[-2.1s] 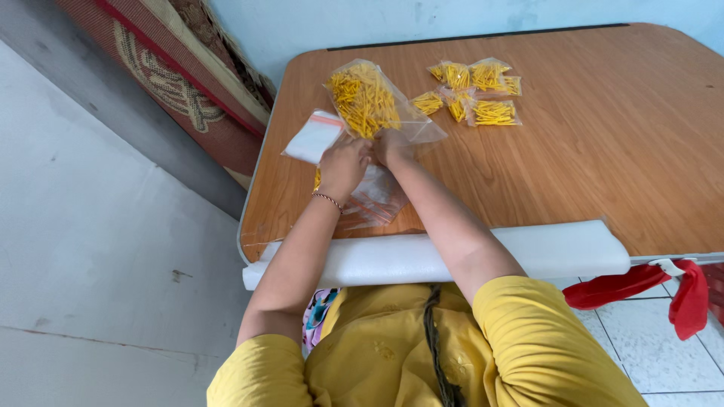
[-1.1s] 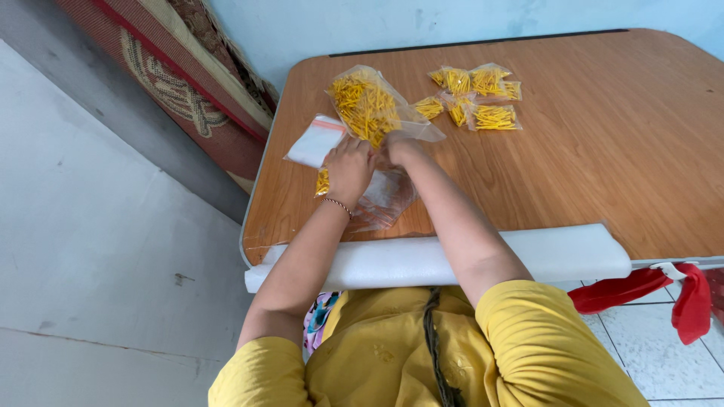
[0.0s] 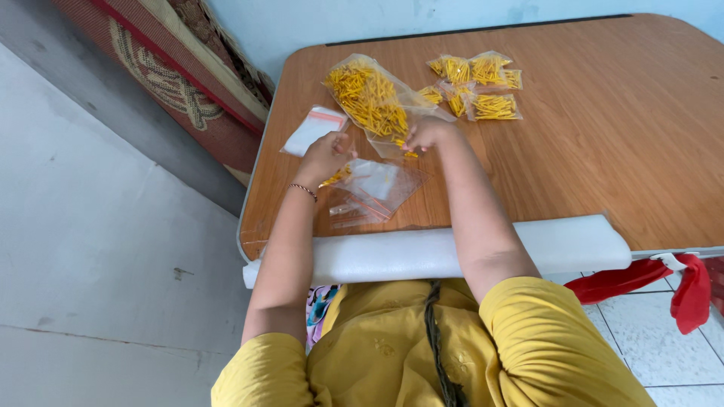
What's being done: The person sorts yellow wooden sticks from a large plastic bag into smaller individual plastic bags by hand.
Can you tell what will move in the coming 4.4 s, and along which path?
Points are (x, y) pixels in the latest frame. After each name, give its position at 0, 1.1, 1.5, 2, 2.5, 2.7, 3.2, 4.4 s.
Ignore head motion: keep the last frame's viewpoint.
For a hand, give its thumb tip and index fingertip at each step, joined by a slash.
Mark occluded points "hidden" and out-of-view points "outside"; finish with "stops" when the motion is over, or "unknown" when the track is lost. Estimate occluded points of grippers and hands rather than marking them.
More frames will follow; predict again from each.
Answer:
small bunch of yellow sticks: (406, 149) (406, 152) (408, 157) (343, 156) (353, 156) (356, 155) (355, 150) hidden
left hand: (354, 158)/(346, 140) (358, 154)/(358, 146) (357, 151)/(353, 145) (346, 144)/(347, 139) (343, 146)/(343, 138) (343, 144)/(343, 135) (346, 140)/(347, 131) (348, 136)/(348, 122)
right hand: (402, 151)/(409, 148) (404, 148)/(404, 147) (412, 156)/(413, 155) (349, 159)/(342, 154) (357, 158)/(353, 155) (362, 155)/(358, 154) (361, 154)/(359, 149) (352, 157)/(351, 157)

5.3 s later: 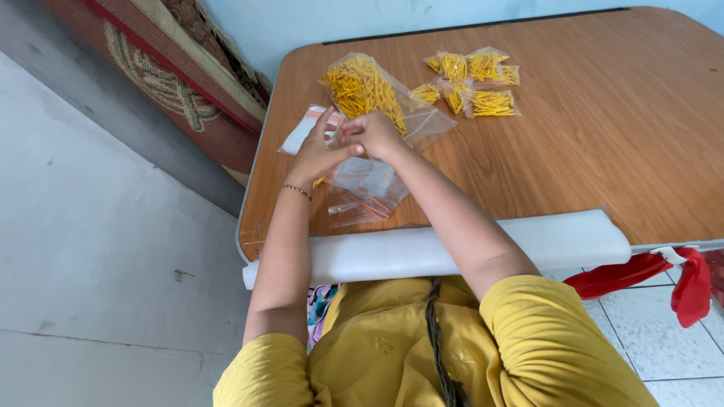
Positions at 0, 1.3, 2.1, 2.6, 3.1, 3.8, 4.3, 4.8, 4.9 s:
small zip bag of yellow sticks: (331, 153) (320, 115) (324, 102) (335, 92) (353, 97) (347, 107) (347, 121) stops
left hand: (364, 151)/(331, 110) (339, 118)/(329, 117) (353, 123)/(348, 122) (330, 111)/(336, 111) (339, 115)/(335, 118) (333, 118)/(322, 114) (330, 123)/(323, 117) (328, 117)/(321, 111) (327, 117)/(320, 111)
right hand: (342, 141)/(340, 131) (349, 122)/(347, 101) (349, 111)/(349, 104) (349, 119)/(353, 115) (344, 122)/(349, 122) (345, 125)/(362, 111) (364, 101)/(369, 98) (361, 105)/(358, 111) (360, 109)/(356, 113)

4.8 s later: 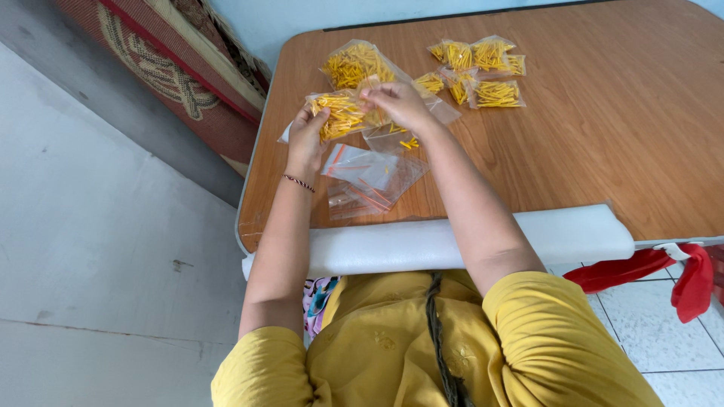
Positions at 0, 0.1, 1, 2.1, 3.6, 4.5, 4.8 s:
small zip bag of yellow sticks: (345, 112) (346, 113) (339, 110) (338, 111) (348, 93) (326, 96) (324, 97)
large plastic bag of yellow sticks: (363, 72) (363, 72) (363, 72) (363, 72) (363, 72) (375, 82) (372, 85)
small bunch of yellow sticks: (409, 144) (409, 144) (409, 144) (409, 144) (409, 144) (402, 123) (400, 129)
left hand: (329, 106)/(322, 100) (328, 105)/(321, 99) (335, 116)/(308, 99) (336, 105)/(329, 108) (345, 115)/(345, 112) (343, 118)/(329, 110) (342, 119)/(328, 109)
right hand: (363, 93)/(361, 100) (362, 97)/(358, 102) (360, 98)/(360, 101) (355, 104)/(350, 92) (364, 104)/(363, 68) (408, 111)/(398, 76) (397, 124)/(389, 102)

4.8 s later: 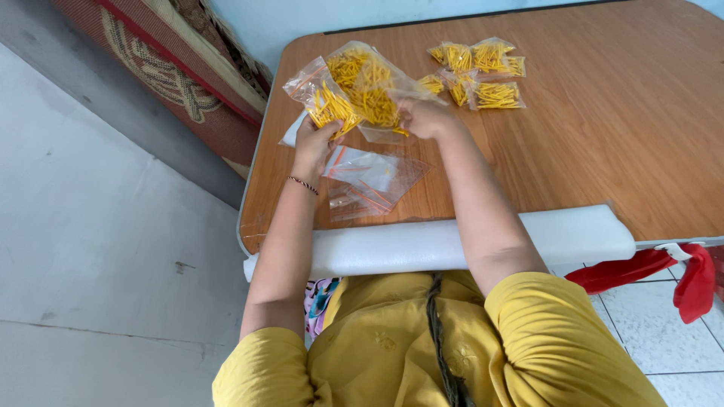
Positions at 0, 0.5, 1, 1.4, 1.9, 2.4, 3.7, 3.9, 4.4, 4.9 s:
small zip bag of yellow sticks: (325, 99) (325, 100) (326, 101) (326, 101) (338, 107) (342, 115) (355, 124) (355, 123) (341, 104) (340, 107)
small bunch of yellow sticks: (400, 131) hidden hidden hidden (391, 136) (399, 130) (379, 113) hidden hidden hidden
left hand: (343, 121)/(328, 112) (342, 122)/(328, 113) (343, 125)/(330, 114) (342, 126)/(330, 116) (337, 131)/(328, 115) (334, 134)/(328, 115) (339, 137)/(342, 119) (342, 138)/(344, 120) (345, 125)/(336, 116) (337, 115)/(331, 115)
right hand: (397, 126)/(389, 104) (395, 138)/(401, 132) (393, 138)/(401, 135) (393, 132)/(403, 131) (400, 138)/(401, 143) (397, 127)/(396, 128) (379, 114)/(375, 116) (378, 115)/(373, 112) (387, 77)/(379, 75) (409, 141)/(409, 134)

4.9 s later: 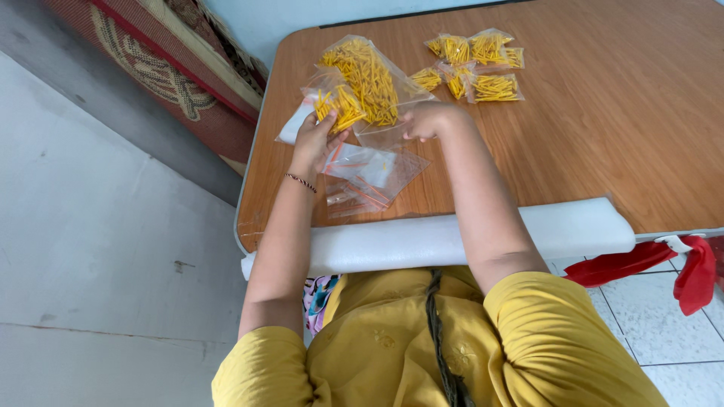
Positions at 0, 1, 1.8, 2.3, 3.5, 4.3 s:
left hand: (333, 110)/(327, 110) (341, 124)/(329, 110) stops
right hand: (407, 135)/(407, 128) (430, 126)/(402, 112) (418, 127)/(409, 122) (413, 146)/(402, 143) (387, 107)/(393, 114) (376, 123)/(377, 121)

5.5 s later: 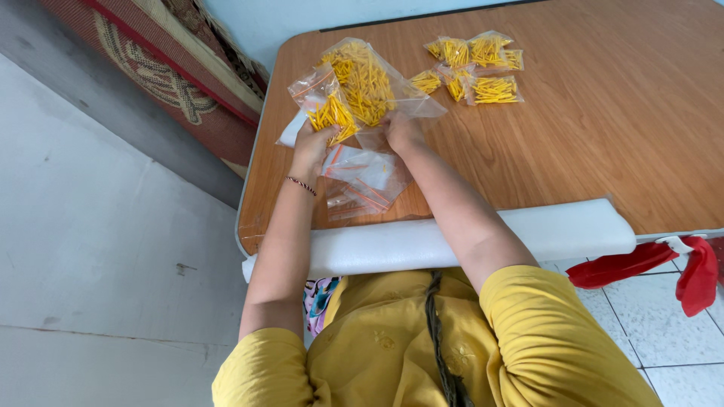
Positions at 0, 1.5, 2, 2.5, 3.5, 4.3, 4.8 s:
small zip bag of yellow sticks: (326, 107) (344, 118) (347, 122) (350, 123) (319, 100) (313, 99) (312, 93)
left hand: (340, 127)/(328, 115) (334, 133)/(338, 114) (334, 137)/(343, 115) (337, 138)/(346, 116) (338, 121)/(324, 109) (327, 111)/(325, 111) (329, 118)/(323, 112)
right hand: (384, 125)/(381, 125) (366, 111)/(360, 109) (365, 110)/(359, 109) (365, 114)/(364, 108) (414, 144)/(416, 145) (415, 138)/(402, 116) (401, 114)/(392, 105)

